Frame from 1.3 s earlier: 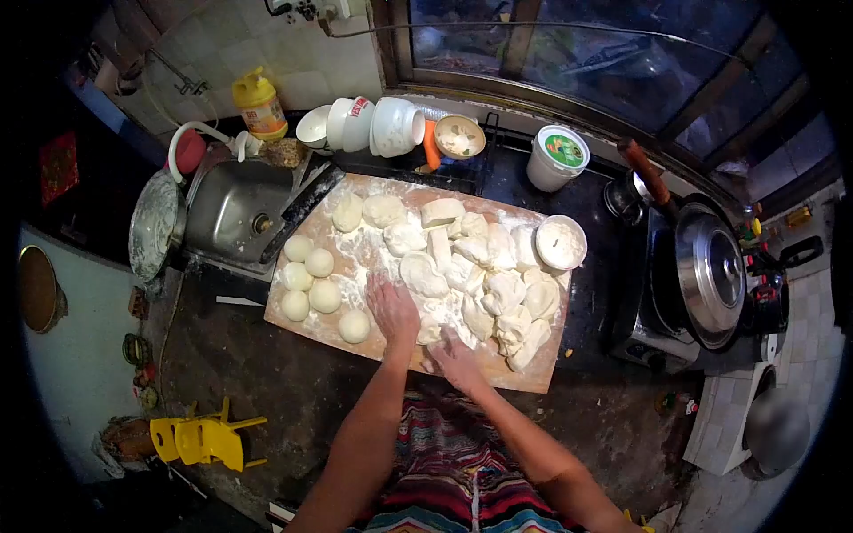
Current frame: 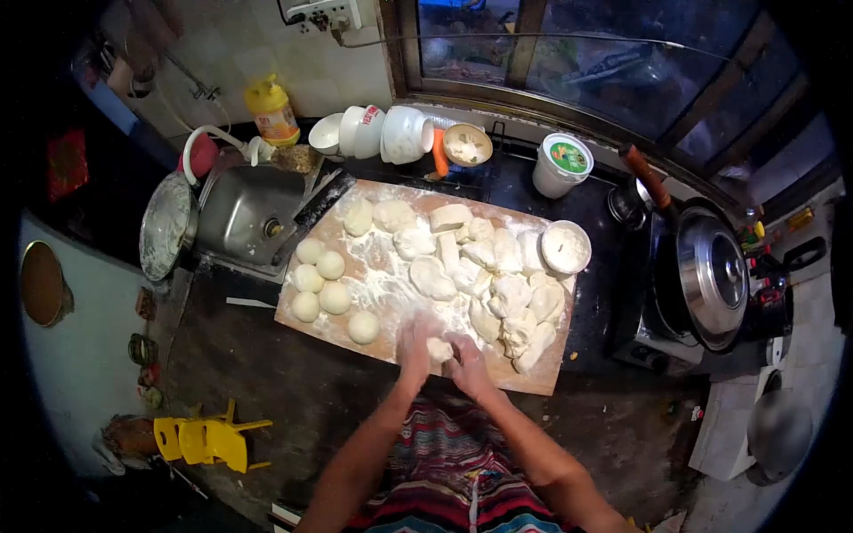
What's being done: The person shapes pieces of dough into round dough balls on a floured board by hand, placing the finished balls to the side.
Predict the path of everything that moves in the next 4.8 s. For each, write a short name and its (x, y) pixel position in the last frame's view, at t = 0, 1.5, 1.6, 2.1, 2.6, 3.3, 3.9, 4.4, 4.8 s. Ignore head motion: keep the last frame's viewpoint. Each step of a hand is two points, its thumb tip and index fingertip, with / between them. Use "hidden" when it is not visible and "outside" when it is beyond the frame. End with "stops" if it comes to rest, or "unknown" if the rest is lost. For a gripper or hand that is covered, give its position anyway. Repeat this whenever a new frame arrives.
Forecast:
pale dough ball: (439, 349) (430, 328) (430, 328) (434, 334) (434, 338) (437, 334) (440, 349) (434, 352) (409, 333)
left hand: (422, 330)/(424, 320) (393, 319)/(398, 315) (400, 314)/(405, 311) (415, 305)/(406, 292) (416, 309)/(403, 294) (422, 308)/(410, 293) (427, 326)/(422, 320) (440, 348)/(433, 322) (415, 339)/(400, 321)
right hand: (448, 355)/(448, 331) (537, 257)/(529, 245) (483, 294)/(472, 281) (439, 348)/(443, 323) (442, 351)/(445, 324) (440, 343)/(445, 322) (443, 354)/(438, 330) (450, 386)/(441, 370) (438, 344)/(442, 319)

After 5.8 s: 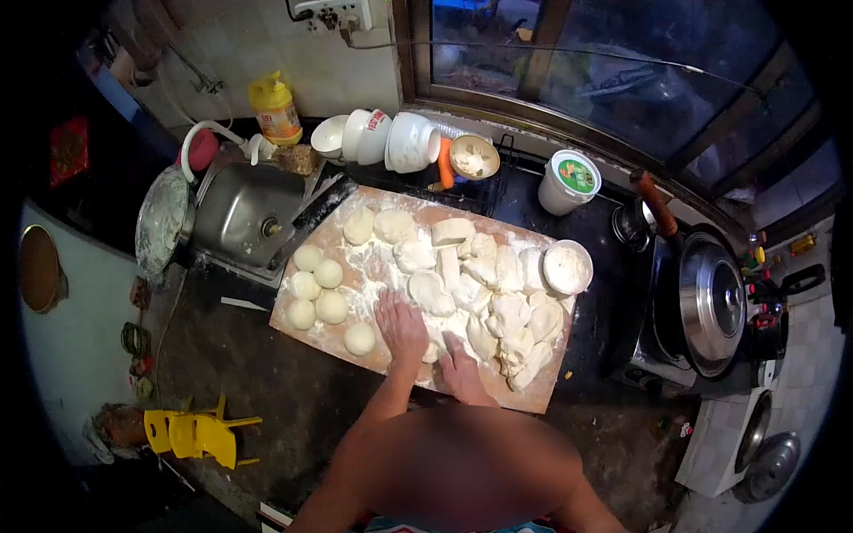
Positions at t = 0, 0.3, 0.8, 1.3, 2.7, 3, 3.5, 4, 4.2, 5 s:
pale dough ball: (432, 346) (437, 373) (437, 378) (431, 377) (434, 349) (431, 352) (430, 349) (430, 353) (440, 374) (433, 365)
left hand: (414, 309)/(399, 295) (423, 347)/(417, 334) (423, 354)/(418, 340) (415, 348)/(418, 340) (416, 323)/(407, 308) (415, 321)/(404, 306) (413, 318)/(400, 304) (414, 324)/(404, 309) (429, 353)/(424, 338) (427, 355)/(412, 334)
right hand: (443, 355)/(448, 332) (439, 387)/(431, 363) (435, 385)/(432, 360) (433, 383)/(427, 361) (431, 361)/(439, 334) (430, 369)/(440, 343) (427, 367)/(440, 341) (427, 370)/(440, 344) (431, 378)/(437, 350) (437, 376)/(434, 353)

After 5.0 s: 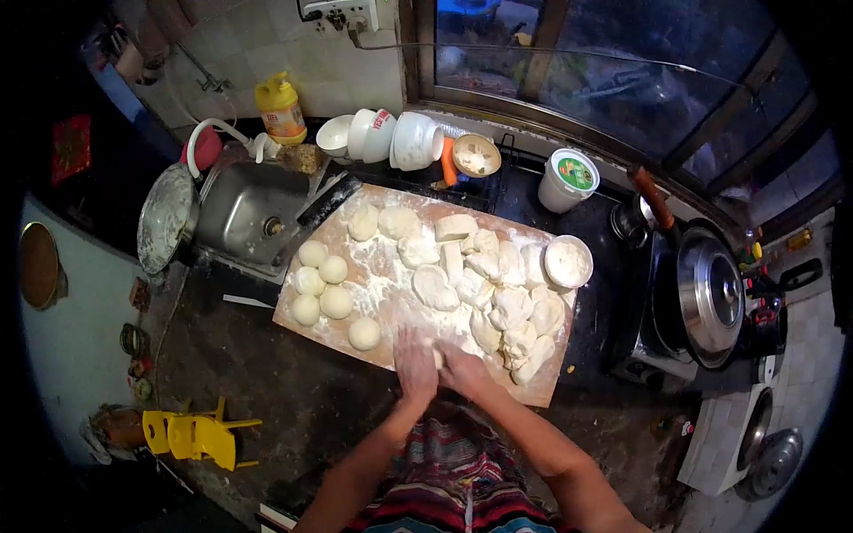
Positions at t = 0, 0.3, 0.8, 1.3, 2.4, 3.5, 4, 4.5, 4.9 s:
pale dough ball: (437, 358) (440, 344) (439, 332) (430, 336) (428, 339) (416, 331) (431, 339) stops
left hand: (431, 348)/(416, 328) (444, 355)/(433, 333) (449, 342)/(429, 317) (421, 344)/(413, 323) (416, 324)/(414, 307) (403, 325)/(405, 315) (422, 315)/(414, 298) (420, 319)/(413, 302) (414, 318)/(406, 302)
right hand: (441, 369)/(438, 346) (469, 368)/(467, 346) (556, 266)/(562, 249) (548, 274)/(542, 265) (438, 339)/(430, 325) (420, 336)/(420, 325) (433, 354)/(435, 335) (432, 351)/(442, 333) (433, 357)/(443, 334)

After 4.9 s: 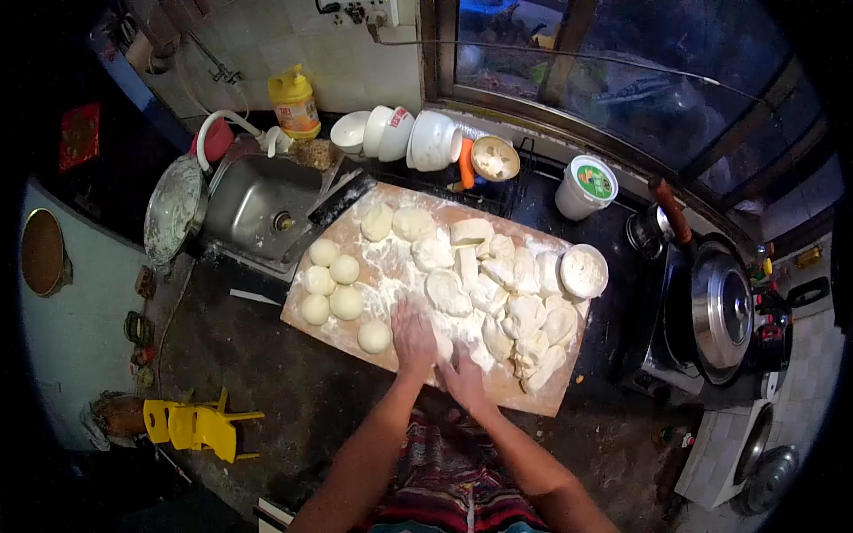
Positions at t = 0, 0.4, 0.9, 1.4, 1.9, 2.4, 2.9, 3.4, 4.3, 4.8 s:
pale dough ball: (441, 346) (442, 363) (441, 357) (441, 353) (441, 345) (439, 342) (436, 355) (438, 344) (415, 338) (341, 223)
left hand: (426, 322)/(418, 306) (425, 339)/(420, 321) (424, 331)/(418, 317) (426, 322)/(418, 305) (426, 317)/(419, 303) (425, 319)/(418, 303) (428, 345)/(418, 327) (438, 352)/(431, 329) (429, 346)/(415, 315) (343, 230)/(335, 212)
right hand: (444, 363)/(455, 340) (440, 375)/(451, 349) (441, 368)/(449, 344) (443, 367)/(449, 344) (438, 364)/(451, 344) (438, 359)/(451, 336) (440, 365)/(440, 344) (458, 352)/(458, 336) (458, 310)/(439, 295) (379, 258)/(386, 244)

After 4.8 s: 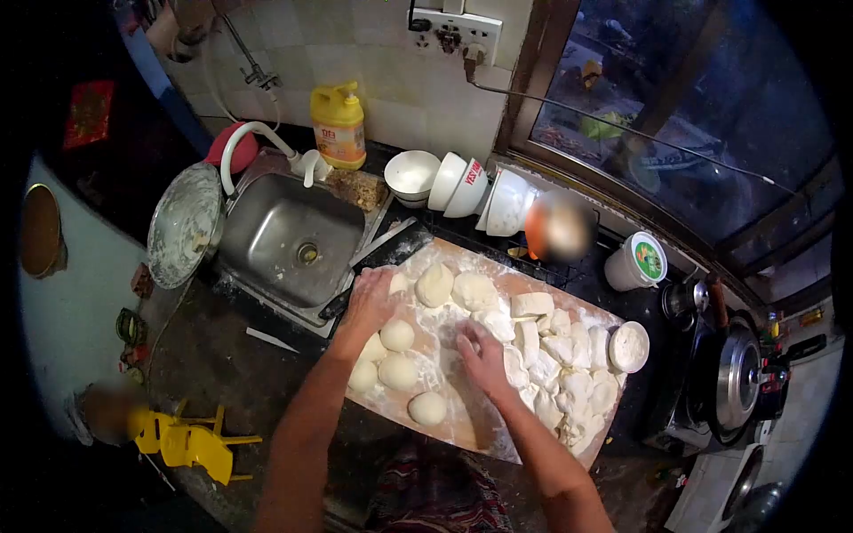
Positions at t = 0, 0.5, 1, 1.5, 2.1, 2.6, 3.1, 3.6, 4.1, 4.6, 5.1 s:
pale dough piece: (435, 284) (431, 306) (466, 406) (486, 426) (489, 415) (493, 428) (493, 431) (493, 429) (492, 435) (491, 439) (492, 444)
left hand: (401, 294)/(391, 270) (364, 306)/(360, 289) (493, 427)/(487, 399) (491, 395)/(483, 397) (490, 383)/(483, 387) (493, 396)/(486, 396) (496, 402)/(489, 408) (490, 405)/(481, 407) (493, 412)/(482, 416) (487, 416)/(478, 415) (485, 421)/(475, 409)
right hand: (455, 341)/(460, 323) (431, 322)/(429, 304) (523, 432)/(531, 416) (506, 437)/(508, 416) (504, 431)/(505, 418) (510, 438)/(522, 419) (506, 442)/(516, 422) (501, 446)/(510, 427) (498, 448)/(505, 427) stops

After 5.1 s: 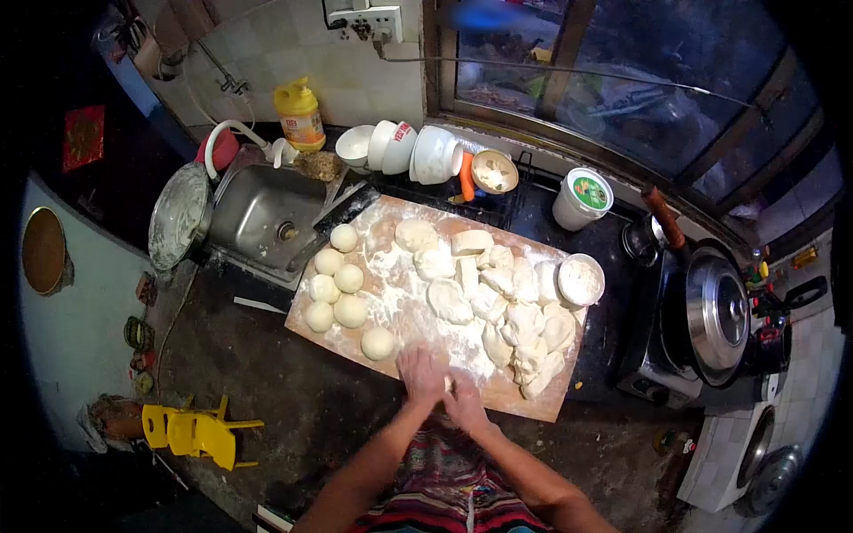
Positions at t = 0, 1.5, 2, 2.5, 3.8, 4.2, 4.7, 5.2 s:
pale dough piece: (446, 384) (447, 389) (446, 392) (448, 393) (445, 349) (447, 359) (456, 365) (455, 362)
left hand: (430, 354)/(422, 344) (437, 361)/(429, 347) (435, 362)/(427, 350) (441, 366)/(432, 351) (426, 318)/(416, 305) (432, 333)/(421, 317) (443, 338)/(432, 322) (435, 335)/(424, 319)
right hand: (445, 389)/(449, 366) (448, 391)/(447, 367) (443, 399)/(443, 377) (446, 393)/(445, 371) (442, 364)/(457, 347) (447, 379)/(458, 357) (457, 381)/(469, 359) (464, 373)/(465, 351)

